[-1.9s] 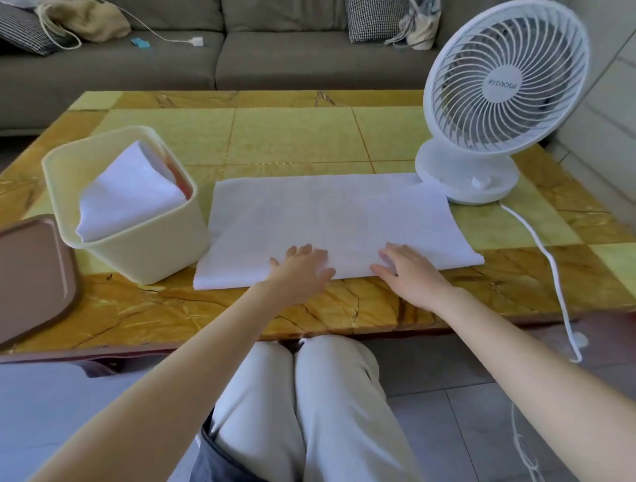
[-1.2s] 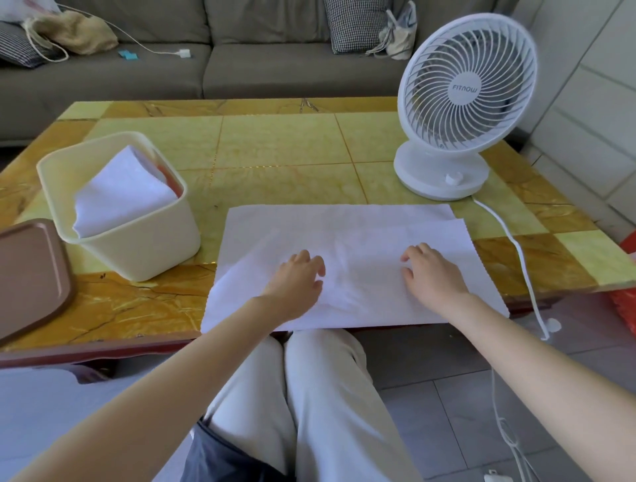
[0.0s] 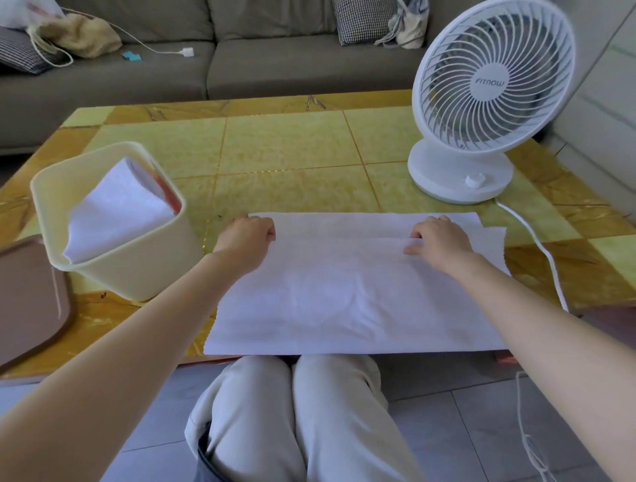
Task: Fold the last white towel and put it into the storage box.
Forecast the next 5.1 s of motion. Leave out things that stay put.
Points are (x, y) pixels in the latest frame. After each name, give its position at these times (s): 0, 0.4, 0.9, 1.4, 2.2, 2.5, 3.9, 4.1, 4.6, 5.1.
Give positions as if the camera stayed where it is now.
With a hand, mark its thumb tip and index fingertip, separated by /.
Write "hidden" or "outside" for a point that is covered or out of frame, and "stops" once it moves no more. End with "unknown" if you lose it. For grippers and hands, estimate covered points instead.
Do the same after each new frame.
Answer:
white towel: (360, 281) (364, 280) (363, 284) (360, 273) (358, 275) (361, 275) (376, 281) (371, 286) (370, 285) (365, 279)
left hand: (266, 225)/(271, 229) (292, 238)/(293, 225) (292, 239)/(288, 237) (285, 208)/(288, 211) (289, 203)/(290, 207) (285, 215)/(290, 193) (319, 319)/(322, 314) (310, 321)/(312, 313) (312, 253)/(308, 248) (313, 247)/(311, 247)
right hand: (405, 244)/(412, 237) (418, 234)/(416, 239) (424, 239)/(426, 245) (417, 210)/(420, 214) (411, 209)/(414, 213) (391, 217)/(397, 204) (426, 318)/(430, 321) (445, 314)/(453, 314) (431, 250)/(442, 258) (419, 251)/(422, 250)

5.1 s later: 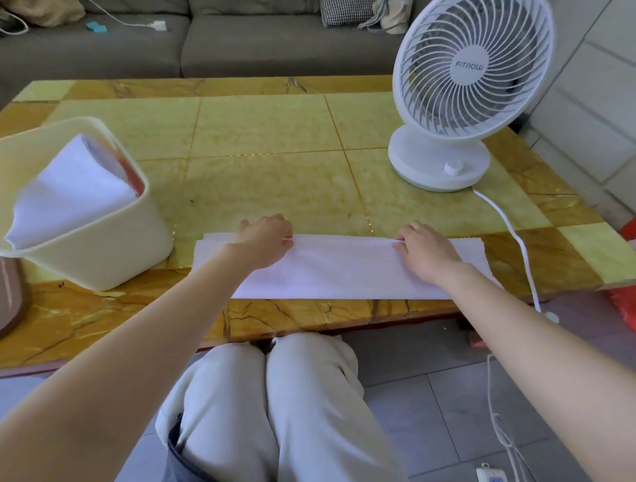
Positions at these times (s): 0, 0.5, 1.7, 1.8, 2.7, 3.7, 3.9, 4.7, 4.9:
white towel: (343, 266) (342, 264) (351, 265) (349, 266) (340, 273) (390, 268) (389, 270) (395, 274) (394, 272)
left hand: (289, 234)/(288, 234) (286, 226)/(289, 229) (231, 274)/(223, 259) (230, 278)/(221, 260) (219, 239)/(212, 242) (312, 295)/(321, 268) (315, 295)/(322, 268) (313, 272)/(302, 242) (317, 265)/(294, 252)
right hand: (396, 238)/(400, 238) (405, 230)/(405, 232) (309, 276)/(316, 251) (301, 282)/(307, 255) (270, 248)/(272, 263) (390, 270)/(389, 282) (382, 268)/(397, 257) (384, 291)/(365, 254) (378, 289)/(364, 260)

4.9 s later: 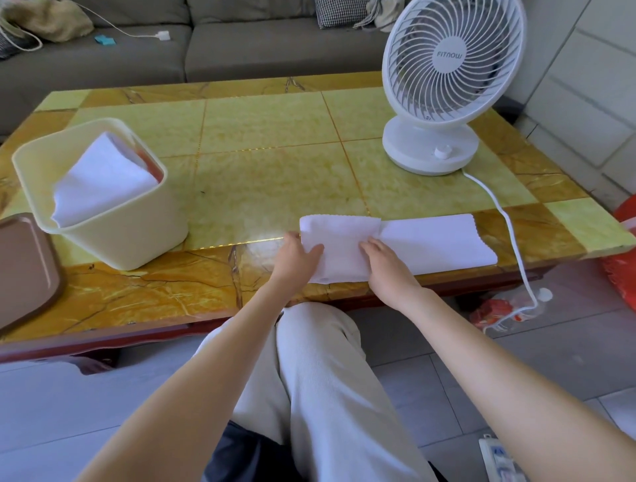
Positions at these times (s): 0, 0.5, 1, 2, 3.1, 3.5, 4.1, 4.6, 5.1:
white towel: (390, 246) (391, 254) (306, 246) (300, 231) (309, 266) (307, 265) (293, 220) (293, 178) (200, 104)
cream plastic storage box: (103, 197) (103, 197) (103, 197) (103, 197) (103, 197) (103, 197) (96, 197) (167, 208) (218, 215)
left hand: (318, 242)/(298, 233) (315, 238)/(307, 249) (242, 196)/(237, 210) (286, 248)/(284, 237) (275, 259)/(275, 239) (272, 264)/(273, 246) (145, 211)/(150, 173) (204, 215)/(224, 198) (142, 210)/(139, 191)
right hand: (375, 263)/(361, 238) (379, 259)/(388, 240) (279, 231)/(276, 225) (338, 224)/(348, 230) (326, 270)/(345, 246) (323, 268)/(340, 260) (305, 195)/(309, 196) (310, 147)/(313, 147) (213, 60)/(223, 73)

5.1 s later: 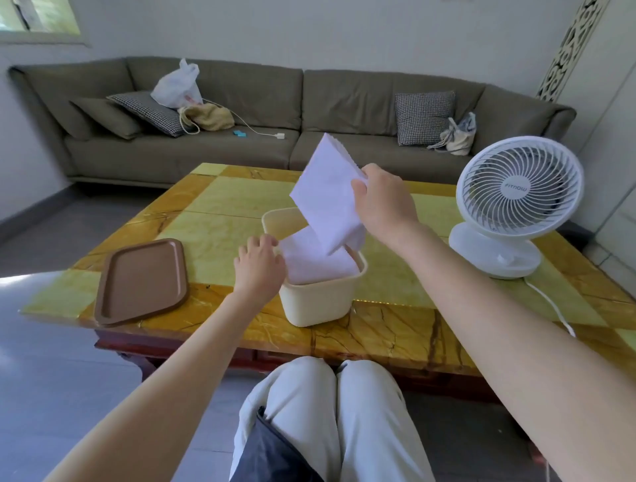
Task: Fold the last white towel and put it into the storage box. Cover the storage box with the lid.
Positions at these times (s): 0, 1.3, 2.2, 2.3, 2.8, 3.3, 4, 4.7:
white towel: (331, 194) (291, 236) (291, 236) (291, 236) (291, 236) hidden hidden hidden
cream plastic storage box: (315, 268) (308, 262) (282, 252) (284, 253) (285, 263) (287, 258) (287, 265) (293, 267)
brown plastic lid: (142, 279) (142, 279) (156, 298) (165, 290) (262, 194) (298, 231) (286, 233) (295, 236)
left hand: (273, 252)/(272, 240) (218, 315)/(220, 306) (171, 339)/(178, 322) (177, 336)/(183, 317) (254, 237)/(257, 218) (325, 252)/(314, 240) (251, 246)/(244, 247) (255, 249)/(251, 230)
right hand: (361, 175)/(361, 182) (299, 284)/(278, 265) (269, 274)/(250, 256) (287, 273)/(270, 256) (319, 277)/(303, 256) (335, 264)/(355, 230) (320, 249)/(325, 233) (333, 251)/(332, 234)

